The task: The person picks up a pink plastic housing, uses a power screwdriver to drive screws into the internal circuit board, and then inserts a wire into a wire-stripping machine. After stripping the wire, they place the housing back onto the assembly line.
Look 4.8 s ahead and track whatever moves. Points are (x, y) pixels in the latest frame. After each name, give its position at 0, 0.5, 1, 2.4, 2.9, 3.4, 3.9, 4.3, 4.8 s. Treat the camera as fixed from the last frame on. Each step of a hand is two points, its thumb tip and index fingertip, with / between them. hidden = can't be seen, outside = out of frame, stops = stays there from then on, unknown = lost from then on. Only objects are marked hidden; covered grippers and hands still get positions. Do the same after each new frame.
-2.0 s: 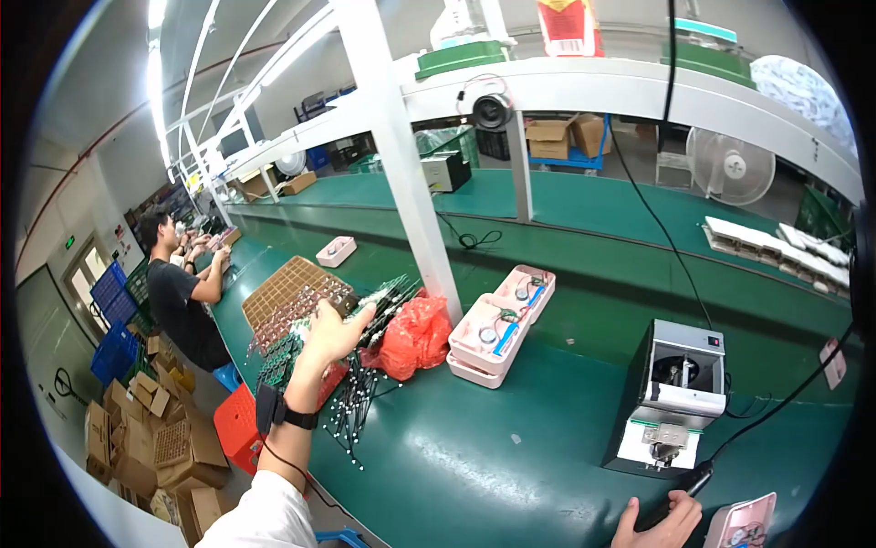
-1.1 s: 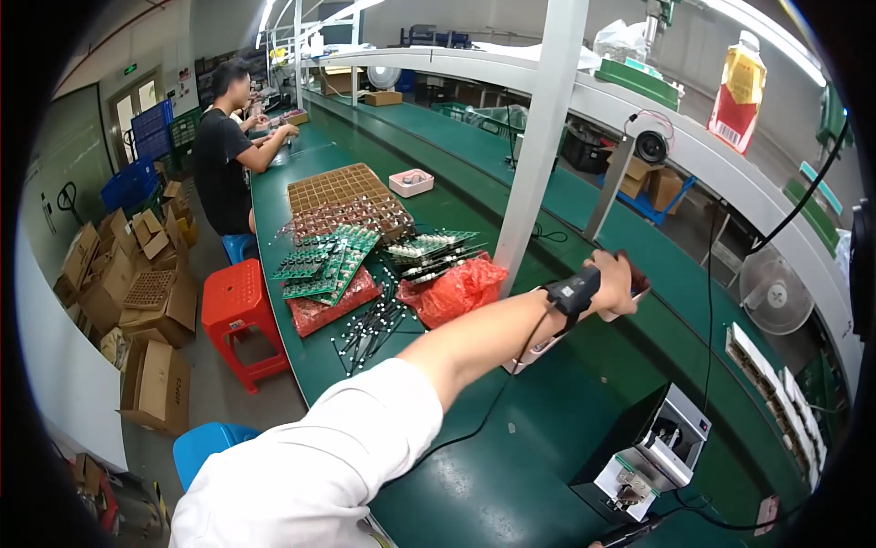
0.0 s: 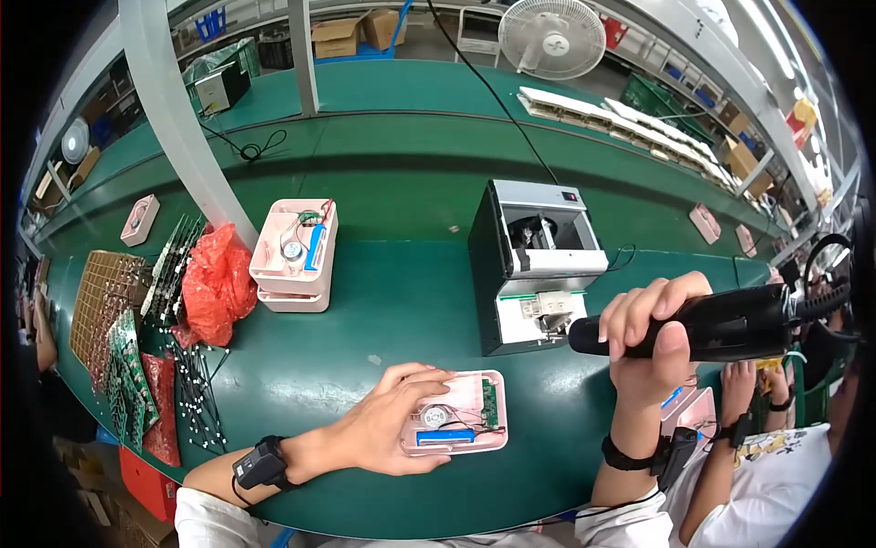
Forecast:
black electric screwdriver: (691, 329) (673, 291) (691, 308) (659, 337) (602, 353) (569, 342) (675, 303) (674, 331) (672, 312)
right hand: (667, 329)/(661, 304) (595, 286)/(622, 279) (591, 326)/(618, 312) (638, 341)/(639, 317) (537, 381)/(561, 349) (500, 364)/(525, 340) (597, 302)/(625, 297) (643, 328)/(650, 312) (670, 303)/(670, 291)

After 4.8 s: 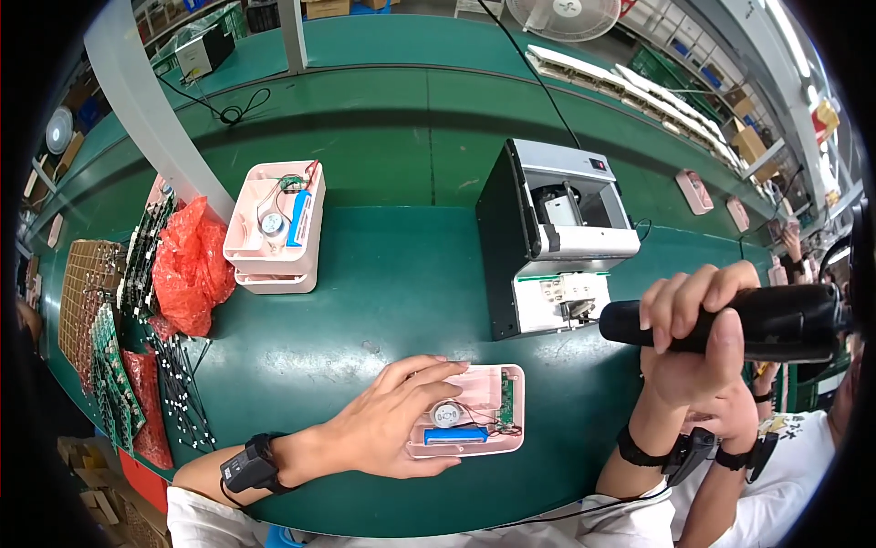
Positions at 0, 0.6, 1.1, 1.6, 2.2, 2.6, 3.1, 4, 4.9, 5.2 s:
black electric screwdriver: (725, 323) (753, 301) (654, 330) (626, 310) (643, 322) (606, 326) (594, 322) (679, 335) (779, 238) (785, 231)
silver and black screw feeder machine: (556, 237) (556, 237) (556, 237) (553, 256) (557, 263) (539, 245) (532, 238) (566, 239) stops
left hand: (448, 459)/(456, 393) (440, 450)/(451, 372) (520, 292)/(477, 163) (529, 319)/(479, 184) (530, 326)/(483, 184) (524, 313)/(479, 173) (528, 287)/(482, 149) (507, 253)/(450, 128) (547, 271)/(510, 157) (551, 274)/(511, 158)
right hand: (730, 316)/(721, 296) (708, 301)/(705, 296) (647, 310)/(643, 320) (598, 329)/(604, 315) (602, 343)/(616, 331) (590, 320)/(594, 309) (586, 310)/(588, 306) (677, 307)/(668, 304) (800, 204)/(767, 188) (804, 190)/(777, 179)

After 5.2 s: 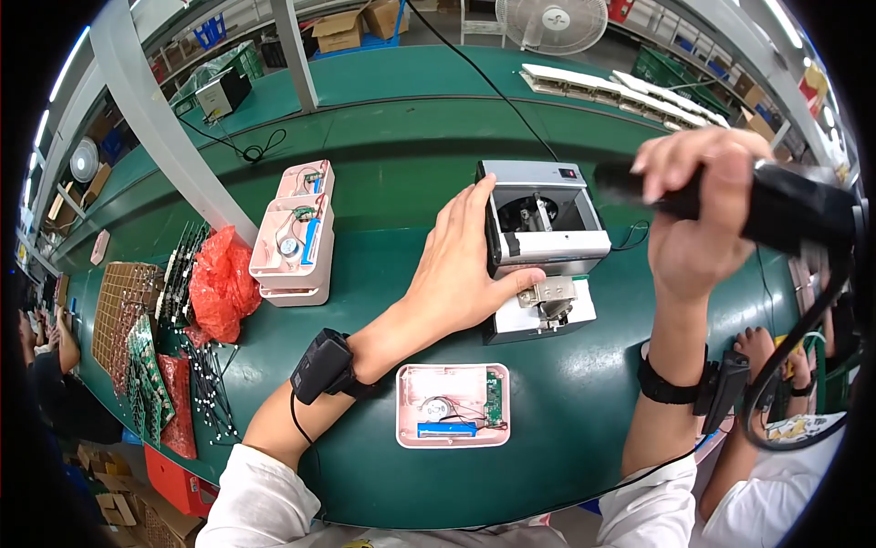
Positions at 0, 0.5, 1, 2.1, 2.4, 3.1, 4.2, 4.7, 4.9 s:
black electric screwdriver: (725, 196) (670, 248) (661, 254) (647, 388) (604, 431) (583, 453) (658, 329) (661, 302) (624, 300)
pink plastic housing with circuit board: (453, 406) (453, 406) (453, 406) (469, 406) (465, 401) (468, 403) (345, 137) (361, 165) (361, 165)
pink plastic housing with circuit board: (305, 184) (305, 184) (305, 184) (305, 184) (305, 184) (305, 184) (305, 184) (305, 184) (459, 172)
left hand: (532, 280)/(483, 178) (529, 278)/(479, 179) (499, 416)/(469, 320) (506, 446)/(487, 354) (506, 443)/(487, 355) (508, 441)/(489, 358) (372, 144)/(360, 110) (423, 171)/(385, 139) (430, 184)/(400, 154)
right hand: (737, 145)/(708, 144) (636, 228)/(635, 232) (648, 229)/(646, 243) (618, 406)/(632, 366) (542, 470)/(563, 418) (521, 509)/(524, 457) (620, 327)/(635, 322) (644, 288)/(652, 289) (616, 285)/(625, 283)

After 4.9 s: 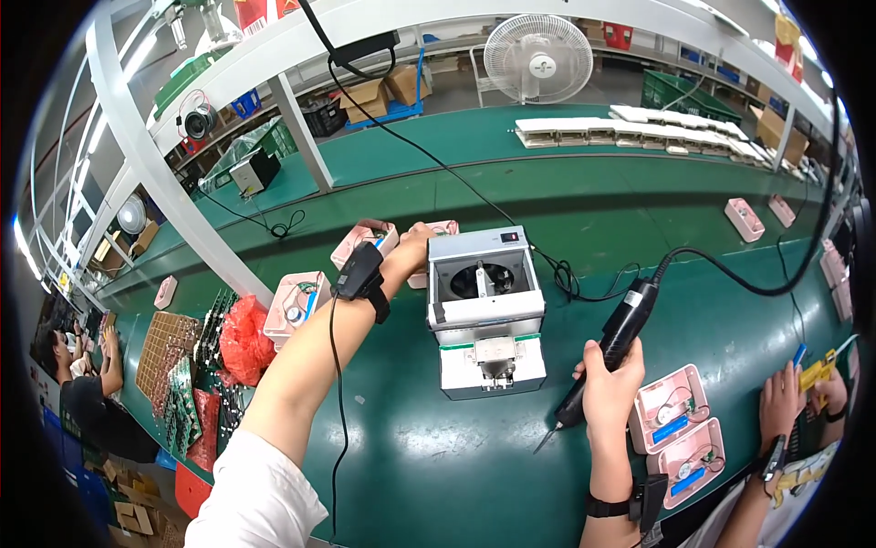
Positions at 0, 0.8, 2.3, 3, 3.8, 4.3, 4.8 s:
black electric screwdriver: (606, 353) (577, 350) (594, 359) stops
pink plastic housing with circuit board: (431, 247) (400, 373) (375, 370) stops
silver and black screw feeder machine: (485, 310) (485, 310) (485, 310) (505, 310) (503, 308) stops
thin green wire: hidden hidden (519, 423) (523, 437) (527, 429) (529, 413) (518, 405)
left hand: (445, 251)/(418, 225) (380, 382)/(376, 316) (481, 364)/(474, 350) (479, 286)/(465, 244) (481, 287)/(466, 245) (476, 290)/(468, 249) (476, 293)/(467, 246)
right hand: (597, 339)/(609, 336) (572, 334)/(587, 321) (526, 467)/(532, 474) (518, 485)/(524, 493) (517, 470)/(524, 479) (524, 440)/(532, 446) (520, 415)/(524, 409)

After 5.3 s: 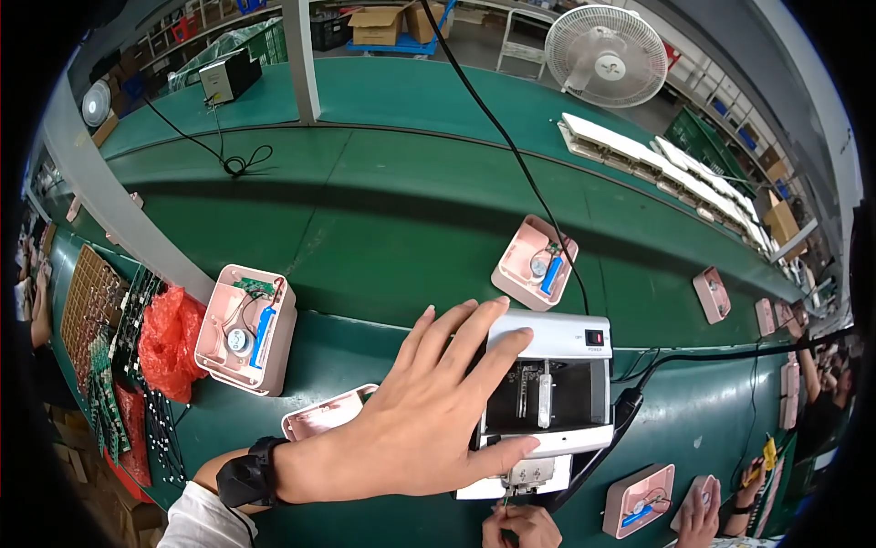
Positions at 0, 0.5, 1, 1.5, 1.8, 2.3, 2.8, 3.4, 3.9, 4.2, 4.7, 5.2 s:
black electric screwdriver: (605, 441) (605, 441) (605, 441) (605, 441) (605, 441) (605, 441) (605, 441) (590, 444) (763, 413) (718, 383) (732, 383) (722, 378)
thin green wire: (505, 501) (508, 506) (511, 510) (513, 511) (518, 514) (574, 522) hidden hidden hidden hidden hidden hidden
left hand: (520, 439)/(515, 332) (528, 468)/(524, 337) (533, 465)/(524, 337) unknown
right hand: (498, 508)/(510, 522) (500, 525)/(509, 527) (507, 513)/(513, 515) (508, 516)/(517, 521) (510, 530)/(517, 530) (618, 523)/(617, 520) (598, 464)/(606, 458) (593, 443)/(617, 422) (836, 398)/(829, 367) (801, 382)/(790, 356) (808, 361)/(794, 333) (805, 350)/(788, 323)

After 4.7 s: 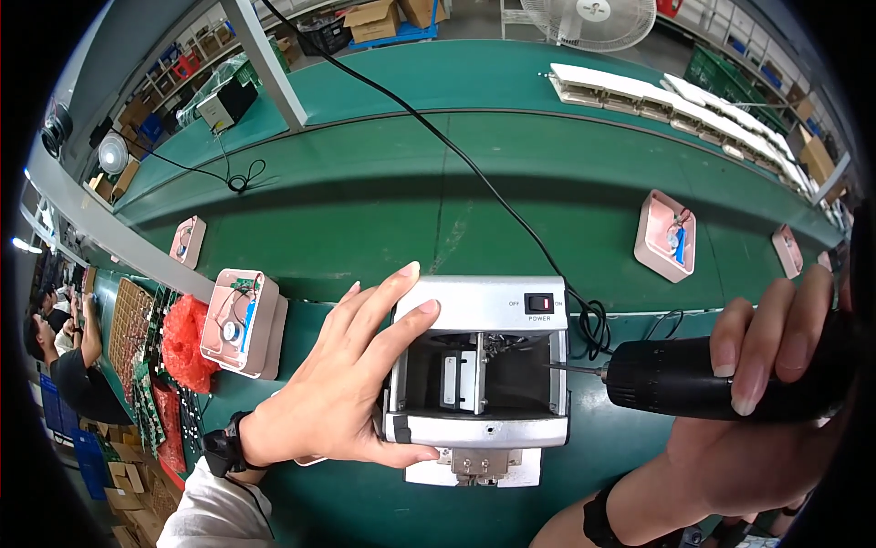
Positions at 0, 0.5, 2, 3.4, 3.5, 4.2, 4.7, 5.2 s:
black electric screwdriver: (725, 378) (682, 376) (713, 396) (783, 440) (787, 439) (779, 381) hidden hidden
small metal screw: hidden hidden (547, 365) (500, 391) (498, 392) (502, 368) (496, 360) (500, 368)
left hand: (433, 456)/(433, 307) (444, 452)/(439, 298) (455, 456)/(445, 312) (511, 399)/(505, 381) (506, 402)/(499, 387) (492, 385)/(488, 376) (481, 374)/(488, 363) (485, 379)/(495, 369)

